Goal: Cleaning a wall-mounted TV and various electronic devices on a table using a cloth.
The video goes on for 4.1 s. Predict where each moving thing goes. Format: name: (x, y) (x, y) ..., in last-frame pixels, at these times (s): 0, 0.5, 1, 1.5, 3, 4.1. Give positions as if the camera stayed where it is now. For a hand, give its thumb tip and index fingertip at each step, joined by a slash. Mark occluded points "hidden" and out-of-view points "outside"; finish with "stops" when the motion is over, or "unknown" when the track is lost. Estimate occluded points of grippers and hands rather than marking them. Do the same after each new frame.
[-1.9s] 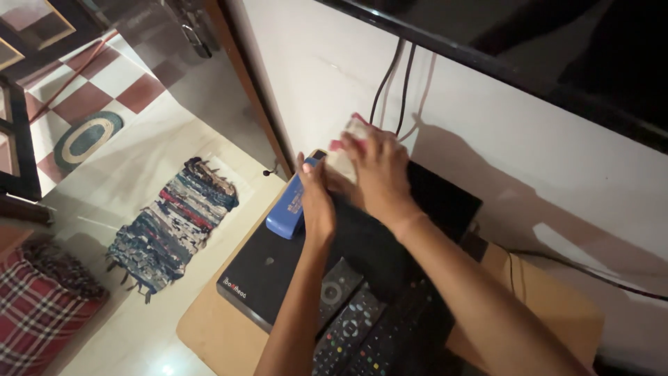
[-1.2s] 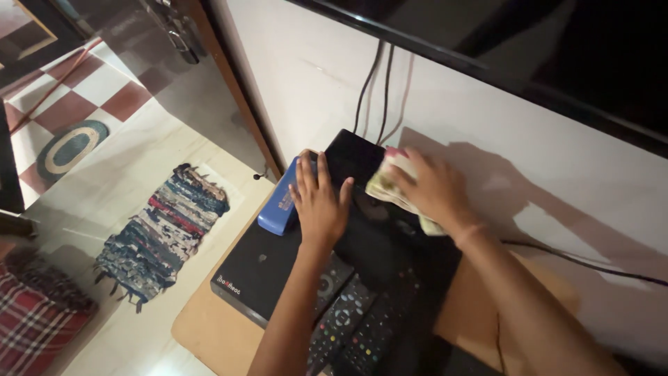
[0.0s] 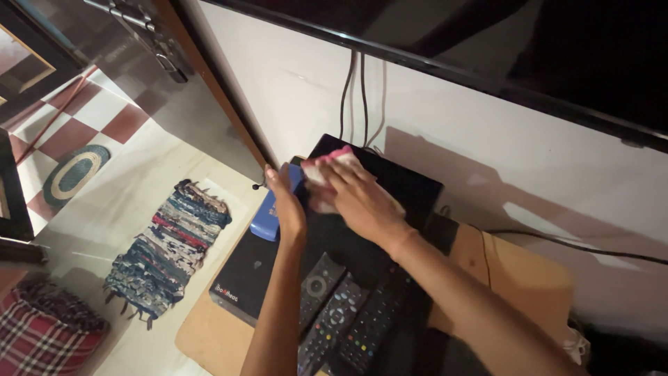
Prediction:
pink and pale yellow cloth: (342, 174) (390, 180) (433, 187) (441, 196) (358, 174) (330, 153)
left hand: (269, 175)/(282, 164) (354, 159)/(340, 141) (374, 171)/(346, 146) (374, 169)/(344, 144) (272, 168)/(282, 155) (280, 231)/(253, 205)
right hand: (339, 195)/(325, 184) (375, 222)/(380, 183) (427, 170)/(431, 154) (433, 203)/(441, 189) (354, 212)/(335, 187) (294, 183)/(304, 176)

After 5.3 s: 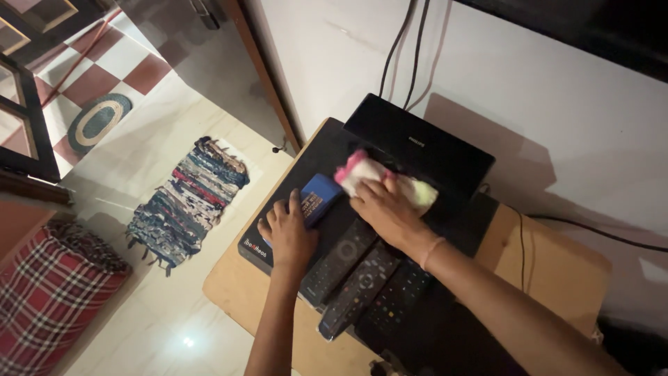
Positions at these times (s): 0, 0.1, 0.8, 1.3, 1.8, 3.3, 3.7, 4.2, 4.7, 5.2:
pink and pale yellow cloth: (376, 180) (367, 158) (411, 207) (436, 134) (483, 177) (470, 209) (447, 205) (475, 183) (419, 184) (438, 200)
black box speaker: (415, 149) (415, 149) (415, 149) (415, 149) (415, 149) (440, 151) (439, 148) (439, 139) (438, 142) (442, 147)
left hand: (313, 233)/(294, 191) (311, 233)/(292, 191) (356, 188)/(349, 141) (376, 171)/(378, 135) (368, 150)/(364, 128) (412, 157)/(440, 124) (415, 155)/(432, 128) (416, 154)/(431, 127) (415, 158)/(433, 124) (421, 159)/(433, 125)
right hand: (364, 205)/(359, 197) (366, 197)/(358, 184) (404, 228)/(395, 218) (431, 171)/(418, 156) (456, 189)/(482, 161) (445, 236)/(437, 221) (426, 229)/(409, 212) (423, 199)/(412, 178) (368, 207)/(360, 190) (411, 225)/(390, 213)

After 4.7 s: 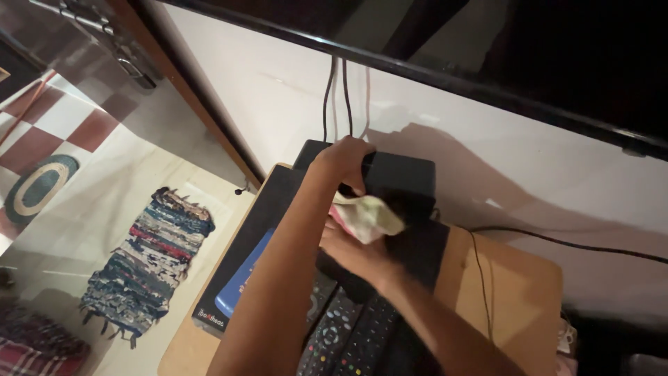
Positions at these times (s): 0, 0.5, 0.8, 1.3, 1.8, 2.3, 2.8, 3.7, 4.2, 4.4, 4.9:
pink and pale yellow cloth: (365, 217) (382, 233) (445, 244) (448, 236) (392, 244) (338, 248) (387, 285) (505, 270) (508, 264) (508, 265) (516, 272)
black box speaker: (372, 178) (375, 183) (370, 181) (389, 180) (411, 179) (408, 188) (422, 187) (436, 193) (437, 192) (447, 197) (461, 211)
left hand: (359, 192)/(372, 156) (364, 192)/(371, 157) (361, 197)/(373, 150) (378, 195)/(389, 141) (406, 199)/(409, 133) (401, 206)/(407, 148) (407, 208)/(414, 144) (413, 213)/(411, 151) (423, 220)/(413, 152) (431, 224)/(422, 158) (456, 234)/(443, 169)
right hand: (317, 248)/(309, 231) (360, 262)/(338, 252) (464, 263)/(452, 258) (475, 217)/(466, 203) (431, 210)/(415, 196) (382, 208)/(365, 195) (425, 311)/(425, 278) (461, 264)/(471, 240) (480, 258)/(488, 235) (499, 259)/(506, 241) (498, 261)/(508, 238)

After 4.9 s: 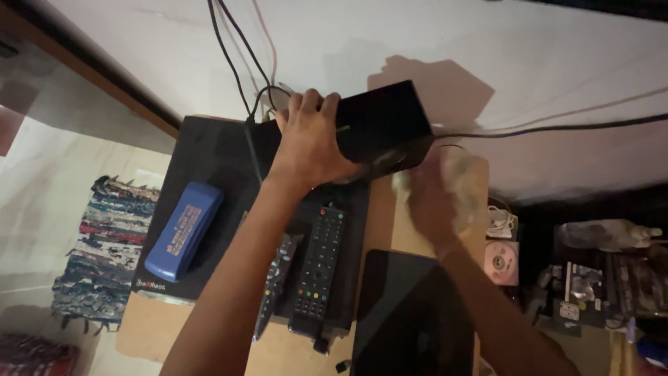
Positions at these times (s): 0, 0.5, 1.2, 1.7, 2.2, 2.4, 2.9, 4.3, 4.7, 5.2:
pink and pale yellow cloth: (444, 183) (438, 195) (457, 217) (443, 201) (465, 186) (494, 148) (324, 134) (302, 164) stops
black box speaker: (347, 138) (357, 128) (423, 153) (407, 169) (400, 171) (400, 170) (393, 173) stops
grey remote with ring button: (243, 271) (243, 271) (243, 271) (243, 271) (243, 271) (243, 271) (243, 271) (216, 269) (227, 276) (345, 194)
curved grey remote with colored buttons: (274, 280) (274, 280) (274, 280) (274, 280) (274, 280) (274, 280) (274, 280) (245, 289) (252, 299) (369, 222)
long black remote: (317, 268) (317, 268) (317, 268) (317, 268) (317, 268) (317, 268) (317, 268) (281, 258) (283, 272) (406, 203)
left hand: (364, 163)/(334, 98) (376, 158)/(346, 92) (450, 172)/(402, 136) (444, 185)/(386, 131) (432, 187)/(387, 134) (436, 188)/(385, 133) (379, 211)/(346, 188) (257, 282)/(198, 258) (251, 284)/(221, 261) (366, 209)/(339, 173)
right hand: (427, 177)/(431, 153) (433, 203)/(425, 180) (479, 191)/(469, 187) (449, 179)/(438, 185) (472, 172)/(471, 166) (511, 142)/(511, 130) (321, 115)/(315, 95) (261, 283)/(286, 230) (258, 283)/(280, 248) (382, 203)/(389, 188)

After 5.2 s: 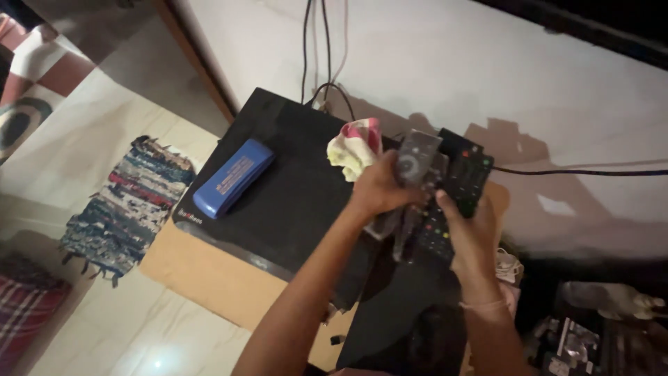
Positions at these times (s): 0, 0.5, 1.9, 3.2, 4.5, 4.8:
pink and pale yellow cloth: (355, 148) (355, 148) (355, 148) (388, 135) (320, 139) (320, 139)
blue spectacle case: (233, 178) (233, 178) (233, 178) (242, 167) (238, 155) (238, 155)
grey remote with ring button: (404, 180) (438, 169) (437, 167) hidden (403, 174) (403, 172)
curved grey remote with colored buttons: (420, 209) (444, 204) (458, 191) (451, 180) stops
long black remote: (454, 204) (476, 208) hidden (466, 216) stops
left hand: (422, 196)/(402, 162) (458, 183)/(428, 152) (449, 173)/(421, 142) (272, 166)/(253, 130) (430, 176)/(430, 135) (421, 150)/(419, 146)
right hand: (439, 193)/(445, 184) (471, 190)/(487, 180) (456, 188)/(485, 169) (378, 149)/(385, 120) (355, 202)/(360, 171) (372, 207)/(371, 193)

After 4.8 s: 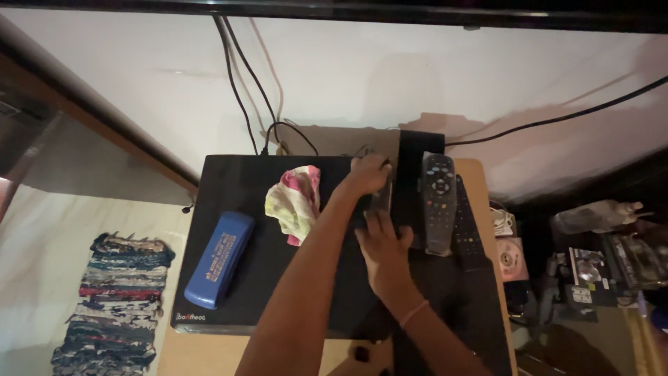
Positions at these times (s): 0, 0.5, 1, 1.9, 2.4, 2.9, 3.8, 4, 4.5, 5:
pink and pale yellow cloth: (294, 204) (294, 204) (294, 204) (297, 199) (372, 202) (368, 191) (319, 172) (242, 178) (222, 181) (322, 200)
blue spectacle case: (219, 259) (219, 259) (219, 259) (219, 259) (217, 256) (209, 253) (196, 236) (170, 231) (158, 243) (158, 246)
grey remote with ring button: (382, 195) (394, 191) (408, 200) (416, 196) stops
left hand: (389, 164)/(384, 160) (408, 161)/(411, 150) (410, 170)/(415, 150) (267, 212)/(251, 193) (259, 245)/(230, 220) (256, 250)/(229, 222) (246, 247)/(217, 220) (214, 239)/(183, 220) (190, 241)/(163, 228) (180, 240)/(164, 232)
right hand: (368, 245)/(361, 232) (372, 237)/(366, 216) (391, 247)/(388, 229) (288, 222)/(290, 181) (345, 207)/(374, 184) (344, 194)/(358, 166) (305, 184)/(306, 151) (245, 179)/(239, 161) (215, 190)/(197, 185) (305, 217)/(305, 180)

